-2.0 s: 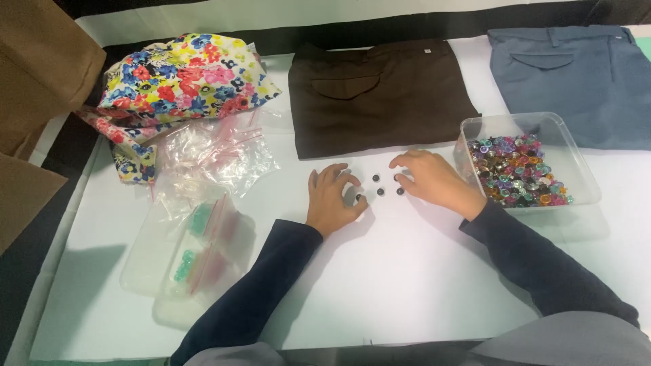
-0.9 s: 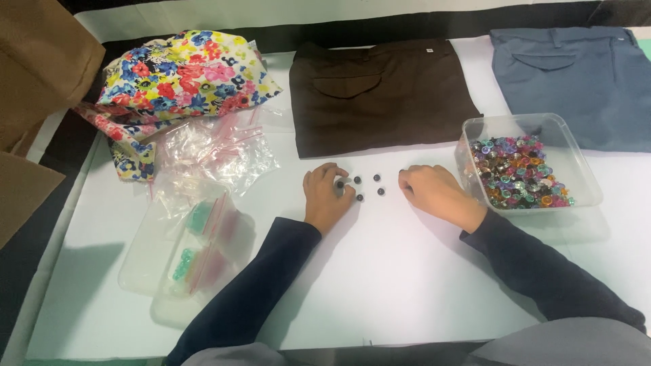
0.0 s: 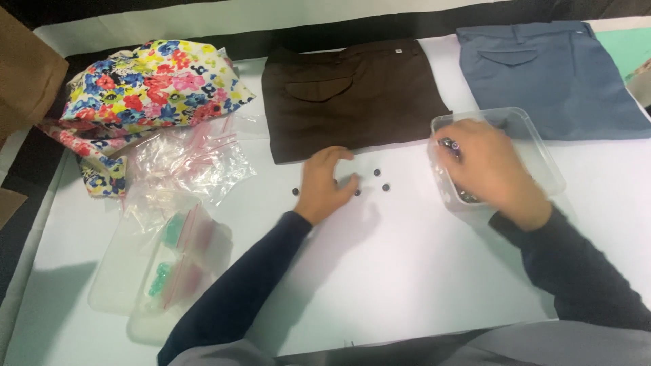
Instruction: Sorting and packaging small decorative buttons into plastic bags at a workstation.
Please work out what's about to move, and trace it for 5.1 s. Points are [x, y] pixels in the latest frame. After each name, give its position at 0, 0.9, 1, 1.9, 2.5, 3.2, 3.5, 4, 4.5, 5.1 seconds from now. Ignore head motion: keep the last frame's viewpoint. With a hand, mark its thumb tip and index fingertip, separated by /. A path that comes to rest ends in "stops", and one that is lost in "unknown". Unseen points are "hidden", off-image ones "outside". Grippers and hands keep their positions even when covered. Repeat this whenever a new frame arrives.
left hand: [356, 174]/[352, 159] [464, 191]/[469, 166] [467, 181]/[474, 166] [467, 157]/[467, 141] [476, 152]/[470, 152] [459, 178]/[456, 170] [455, 176]/[458, 178] [476, 169]/[473, 154] [471, 169]/[480, 152] [475, 204]/[475, 185]
right hand: [438, 148]/[436, 139] [463, 189]/[459, 162] [469, 180]/[459, 156] [488, 152]/[468, 134] [478, 162]/[461, 133] [467, 181]/[470, 166] [485, 182]/[469, 168] [495, 167]/[487, 158] [503, 166]/[496, 151] [492, 184]/[491, 178]

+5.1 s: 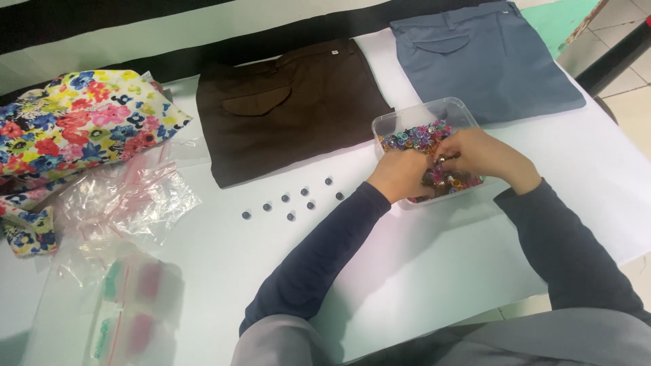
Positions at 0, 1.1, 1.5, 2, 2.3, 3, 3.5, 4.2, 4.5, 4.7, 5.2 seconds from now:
left hand: [429, 191]/[427, 173] [434, 156]/[429, 145] [427, 155]/[423, 148] [353, 167]/[356, 156] [290, 218]/[292, 205] [280, 227]/[279, 217] [281, 225]/[278, 213] [334, 188]/[330, 170] [401, 182]/[403, 168] [434, 189]/[436, 187] [422, 194]/[419, 190]
right hand: [441, 170]/[440, 164] [441, 150]/[419, 122] [436, 154]/[426, 115] [355, 160]/[343, 112] [305, 194]/[303, 175] [302, 212]/[299, 205] [306, 212]/[301, 206] [378, 162]/[374, 145] [437, 179]/[427, 164] [441, 195]/[435, 185] [435, 199]/[432, 198]

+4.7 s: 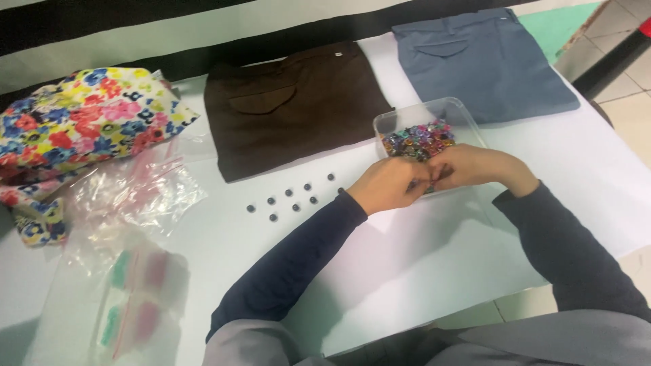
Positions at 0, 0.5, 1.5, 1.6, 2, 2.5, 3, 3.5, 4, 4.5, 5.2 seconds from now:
round black button: hidden hidden hidden hidden hidden [428, 153] [376, 148] [327, 176] [283, 200] [244, 223] [244, 223]
left hand: [426, 184]/[428, 183] [416, 192]/[414, 188] [410, 169]/[407, 161] [410, 172]/[408, 161] [419, 156]/[418, 150] [425, 162]/[426, 150] [376, 151]/[377, 145] [249, 213]/[252, 208] [248, 223]/[250, 217] [242, 212]/[241, 205] [268, 214]/[265, 208]
right hand: [434, 192]/[428, 183] [428, 196]/[425, 195] [402, 189]/[410, 180] [410, 182]/[410, 177] [438, 156]/[425, 156] [433, 157]/[430, 152] [374, 161]/[378, 142] [282, 206]/[275, 195] [272, 218]/[267, 214] [278, 196]/[270, 188] [300, 194]/[293, 188]

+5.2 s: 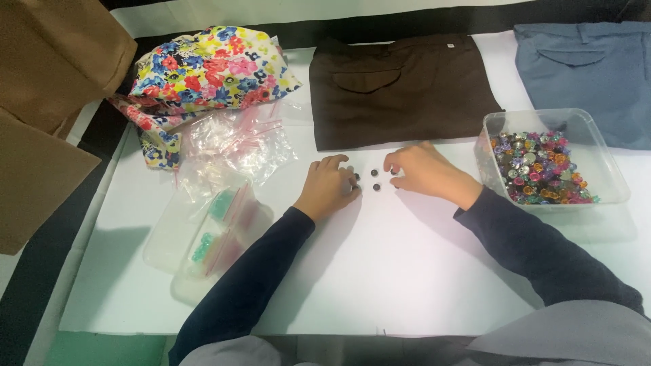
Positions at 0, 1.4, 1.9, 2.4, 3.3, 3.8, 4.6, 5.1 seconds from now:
small clear zip bag: hidden [273, 146] [295, 133] [346, 134] [349, 157] [351, 161] [337, 164] [316, 167]
left hand: [355, 193]/[352, 186] [280, 170]/[274, 157] [271, 136]/[282, 126] [342, 128]/[347, 123] [374, 173]/[364, 172] [368, 191]/[380, 169] [352, 171]/[351, 146] [333, 170]/[320, 145]
right hand: [394, 180]/[387, 173] [295, 178]/[285, 163] [315, 162]/[301, 141] [384, 173]/[382, 162] [372, 181]/[371, 175] [369, 182]/[371, 176] [370, 185]/[365, 176] [334, 197]/[331, 195]

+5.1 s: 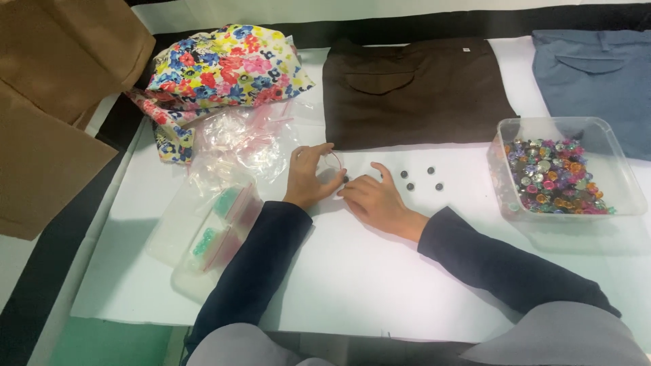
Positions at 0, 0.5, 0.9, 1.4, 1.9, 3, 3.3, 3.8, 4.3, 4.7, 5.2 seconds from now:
small clear zip bag: [329, 167] [344, 180] [323, 161] [332, 164] [351, 181] [336, 165] [356, 175] [322, 153] [332, 160] [368, 176] [348, 162]
round black button: [346, 179] [354, 175] [360, 172] [368, 168] [353, 184] hidden hidden hidden hidden hidden hidden
round black button: [366, 178] [366, 178] [366, 178] [366, 178] hidden [364, 169] [373, 165] hidden hidden hidden hidden
round black button: [366, 189] [366, 189] [366, 189] [366, 189] hidden hidden hidden hidden [378, 175] [392, 169] hidden
round black button: [340, 193] [365, 178] [331, 167] [319, 170] hidden hidden hidden hidden hidden hidden hidden
left hand: [345, 171]/[333, 145] [359, 191]/[354, 159] [311, 141]/[306, 125] [353, 171]/[337, 136] [369, 192]/[360, 156] [355, 166]/[338, 137] [375, 190]/[365, 152] [324, 147]/[324, 134] [344, 162]/[336, 137] [382, 189]/[380, 157] [364, 162]/[347, 135]
right hand: [345, 197]/[342, 195] [362, 180]/[361, 172] [344, 192]/[339, 175] [368, 173]/[369, 164] [368, 174]/[363, 169] [365, 174]/[365, 167] [376, 168]/[374, 163] [373, 184]/[371, 172] [379, 180]/[376, 169] [397, 173]/[395, 165] [385, 176]/[383, 165]

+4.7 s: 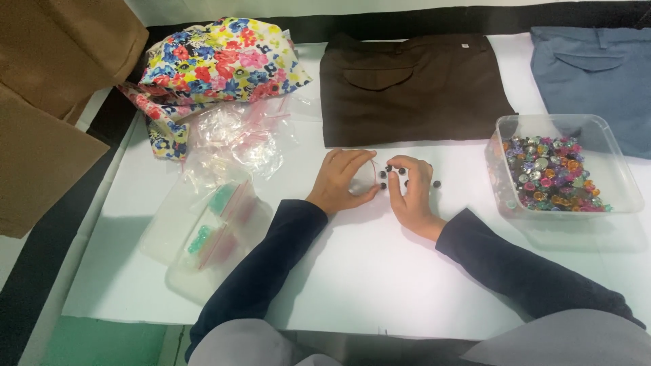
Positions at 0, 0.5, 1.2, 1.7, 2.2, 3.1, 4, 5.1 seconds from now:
small clear zip bag: [364, 175] [344, 160] [355, 166] [369, 175] [339, 147] [376, 173] [378, 173] [382, 166]
round black button: [428, 168] [428, 168] [428, 168] [428, 168] [428, 168] [428, 168] [428, 168] [417, 151]
round black button: [382, 186] [382, 186] [382, 186] hidden hidden [400, 172] hidden hidden
left hand: [379, 187]/[377, 155] [361, 160]/[344, 132] [378, 170]/[353, 140] [387, 187]/[380, 156] [352, 143]/[336, 126] [390, 184]/[384, 152] [395, 184]/[386, 149] [400, 182]/[392, 141]
right hand: [394, 172]/[391, 164] [382, 174]/[379, 163] [392, 170]/[388, 160] [385, 174]/[386, 164] [383, 195]/[382, 193] [402, 176]/[400, 167] [404, 167]/[409, 161] [419, 156]/[423, 147]

